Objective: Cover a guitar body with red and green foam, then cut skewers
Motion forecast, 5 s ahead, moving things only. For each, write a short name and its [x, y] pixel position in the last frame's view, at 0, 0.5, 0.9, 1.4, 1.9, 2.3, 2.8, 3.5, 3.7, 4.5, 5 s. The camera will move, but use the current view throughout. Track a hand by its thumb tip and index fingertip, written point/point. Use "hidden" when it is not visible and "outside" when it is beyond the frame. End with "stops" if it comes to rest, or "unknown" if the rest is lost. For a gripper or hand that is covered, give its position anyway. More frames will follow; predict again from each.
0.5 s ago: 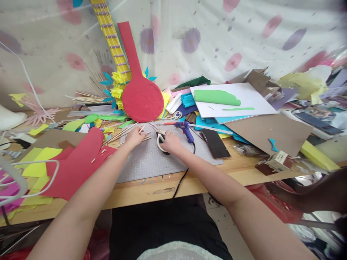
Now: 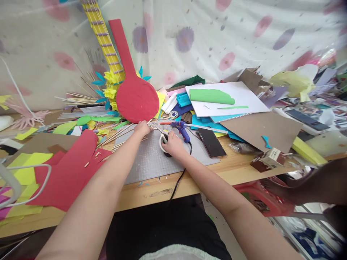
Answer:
white-handled scissors: [162, 136] [163, 134] [149, 141] [139, 143] [139, 142] [141, 140] [142, 138] [140, 139] [141, 138] [143, 137] [145, 138]
short wooden skewer piece: [149, 123] [147, 122] [131, 134] [125, 134] [128, 133] [130, 132] [131, 131] [128, 134] stops
left hand: [153, 129]/[147, 126] [148, 127]/[145, 126] [134, 134]/[135, 138] [127, 137]/[132, 137] unknown
right hand: [163, 142]/[168, 136] [163, 137]/[168, 133] [145, 146]/[153, 142] [133, 149]/[142, 144] [134, 148]/[143, 144] [138, 142]/[144, 140] [140, 141]/[145, 139] [138, 141]/[143, 141] [139, 142]/[143, 140] [142, 140]/[144, 138] [143, 140]/[146, 138]

